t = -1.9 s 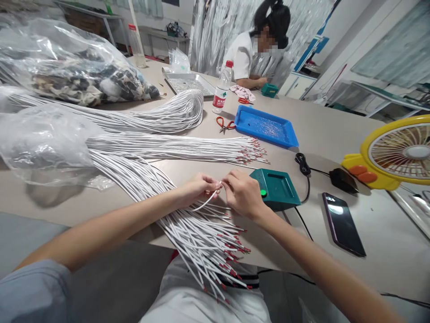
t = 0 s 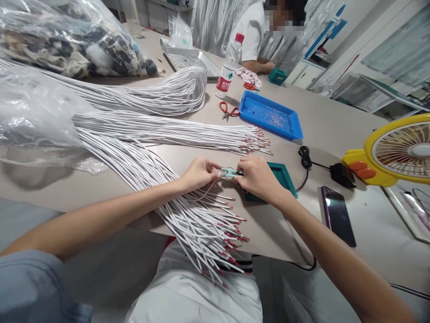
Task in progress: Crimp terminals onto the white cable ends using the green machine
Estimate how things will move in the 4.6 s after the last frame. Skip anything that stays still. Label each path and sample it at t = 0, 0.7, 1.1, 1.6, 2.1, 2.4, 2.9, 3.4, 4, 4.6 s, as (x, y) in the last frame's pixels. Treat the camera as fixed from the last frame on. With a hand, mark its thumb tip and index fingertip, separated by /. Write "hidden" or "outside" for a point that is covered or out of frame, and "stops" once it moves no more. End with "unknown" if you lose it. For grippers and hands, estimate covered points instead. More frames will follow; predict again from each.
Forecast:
white cable with red tip: (203, 195) (205, 192) (213, 193) (221, 231) (153, 150) (152, 139) hidden hidden hidden hidden
white cable with red tip: hidden hidden hidden hidden hidden hidden (210, 197) (226, 192) (225, 198) (225, 194)
left hand: (222, 178)/(223, 172) (229, 173)/(228, 165) (240, 191)/(234, 189) (280, 261)/(266, 250) (177, 143)/(175, 140) (168, 137)/(166, 129) (232, 159)/(222, 165) (248, 190)/(244, 184) (242, 191)/(235, 194) (242, 186)/(235, 191)
right hand: (237, 175)/(241, 178) (254, 171)/(246, 166) (231, 197)/(223, 197) (233, 197)/(227, 196) (234, 191)/(226, 191) (233, 192)/(225, 192) (232, 195)/(224, 195) (245, 184)/(236, 181) (241, 186)/(239, 189) (253, 189)/(253, 188)

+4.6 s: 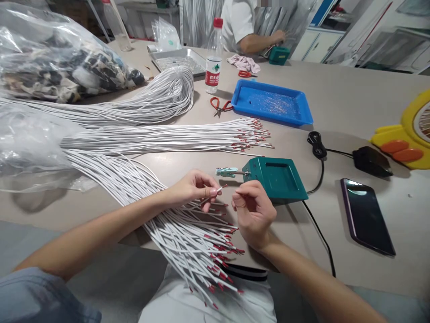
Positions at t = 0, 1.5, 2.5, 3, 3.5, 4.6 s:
right hand: (236, 194)/(234, 193) (222, 192)/(221, 187) (223, 189)/(224, 195) (224, 192)/(222, 182) (222, 192)/(219, 185) (223, 193)/(223, 191)

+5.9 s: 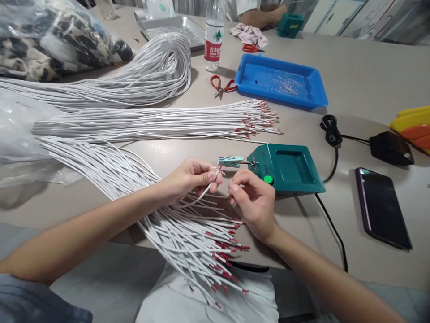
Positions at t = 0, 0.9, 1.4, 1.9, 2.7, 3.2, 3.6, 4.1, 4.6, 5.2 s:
white cable with red tip: (200, 196) (202, 199) (208, 198) (191, 201) (204, 197) (198, 191) (196, 194) (195, 193) (195, 193) (188, 220)
left hand: (224, 174)/(218, 188) (232, 188)/(219, 190) (222, 188)/(218, 192) (221, 172)/(215, 179) (214, 184)/(217, 186) (218, 167)/(221, 156) (215, 168)/(217, 162) (215, 170)/(214, 165) (216, 167)/(216, 160) (221, 193)/(217, 200)
right hand: (233, 184)/(232, 192) (225, 188)/(225, 185) (225, 188)/(230, 198) (233, 184)/(223, 168) (218, 190)/(224, 201) (238, 168)/(243, 161) (236, 166)/(241, 167) (231, 168)/(237, 169) (253, 150)/(245, 145) (227, 205)/(215, 206)

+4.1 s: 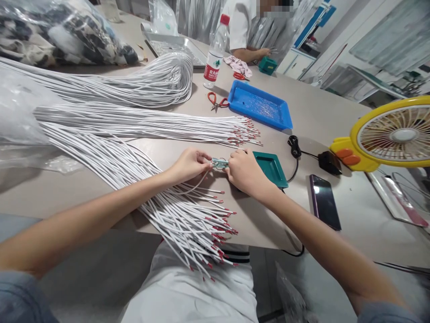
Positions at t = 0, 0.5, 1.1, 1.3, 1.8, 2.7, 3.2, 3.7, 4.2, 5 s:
white cable with red tip: (196, 186) (197, 185) (212, 190) (222, 219) (195, 285) (158, 143) hidden hidden hidden hidden
white cable with red tip: hidden hidden hidden hidden hidden (193, 191) (208, 196) (205, 186) (214, 189) (214, 190)
left hand: (214, 167)/(213, 164) (217, 164)/(215, 159) (236, 171)/(228, 181) (258, 215)/(240, 218) outside (188, 145)/(183, 142) (239, 174)/(232, 183) (229, 172)/(225, 177) (228, 173)/(225, 181) (227, 175)/(224, 178)
right hand: (226, 167)/(230, 168) (245, 153)/(238, 149) (225, 194)/(215, 195) (225, 195)/(216, 197) (223, 193)/(214, 195) (218, 198)/(209, 200) (235, 179)/(224, 178) (231, 176)/(225, 168) stops

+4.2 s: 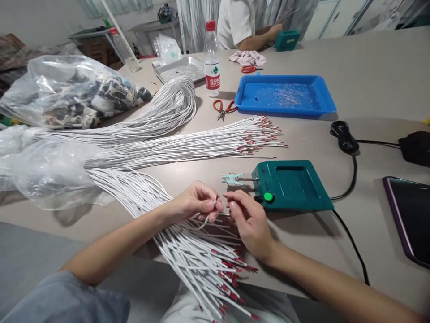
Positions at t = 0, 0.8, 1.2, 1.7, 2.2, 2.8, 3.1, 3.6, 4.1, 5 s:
white cable with red tip: (202, 224) (208, 222) (206, 223) (209, 228) (211, 226) (211, 228) (212, 224) (208, 223) stops
left hand: (216, 204)/(220, 211) (222, 203)/(221, 205) (220, 203)/(218, 205) (226, 212)/(217, 212) (225, 210)/(221, 212) (227, 217)/(219, 214) (229, 211)/(225, 215) (225, 208)/(222, 210) (225, 208)/(219, 208) (229, 212)/(216, 207)
right hand: (232, 202)/(222, 198) (232, 202)/(225, 195) (232, 202)/(225, 193) (228, 206)/(226, 194) (229, 204)/(226, 200) (227, 206)/(227, 209) (229, 201)/(231, 209) (234, 204)/(229, 187) (235, 204)/(224, 195) (234, 204)/(226, 191)

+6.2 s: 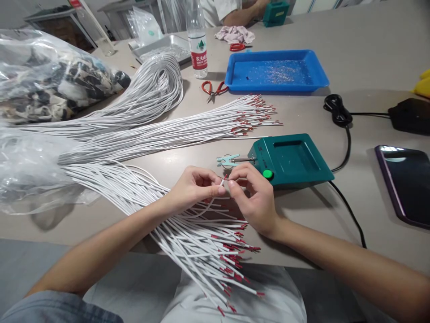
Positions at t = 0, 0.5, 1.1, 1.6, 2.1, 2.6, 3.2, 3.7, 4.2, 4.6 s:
white cable with red tip: (206, 207) (205, 208) (205, 213) (168, 210) (177, 185) (200, 188) (198, 188) (203, 197) (202, 197) (199, 198)
left hand: (228, 191)/(218, 191) (230, 196)/(216, 194) (230, 196)/(218, 196) (210, 178)/(228, 178) (222, 140)/(208, 163) (237, 154)/(225, 170) (221, 157)/(219, 149) (221, 172)/(216, 162) (221, 171)/(215, 163) (216, 169)/(212, 163)
right hand: (231, 182)/(230, 184) (226, 185)/(227, 190) (226, 188)/(223, 193) (224, 175)/(250, 194) (242, 136)/(222, 117) (236, 141)/(232, 149) (238, 157)/(239, 152) (240, 161)/(242, 167) (233, 165)/(239, 169) (242, 145)/(239, 147)

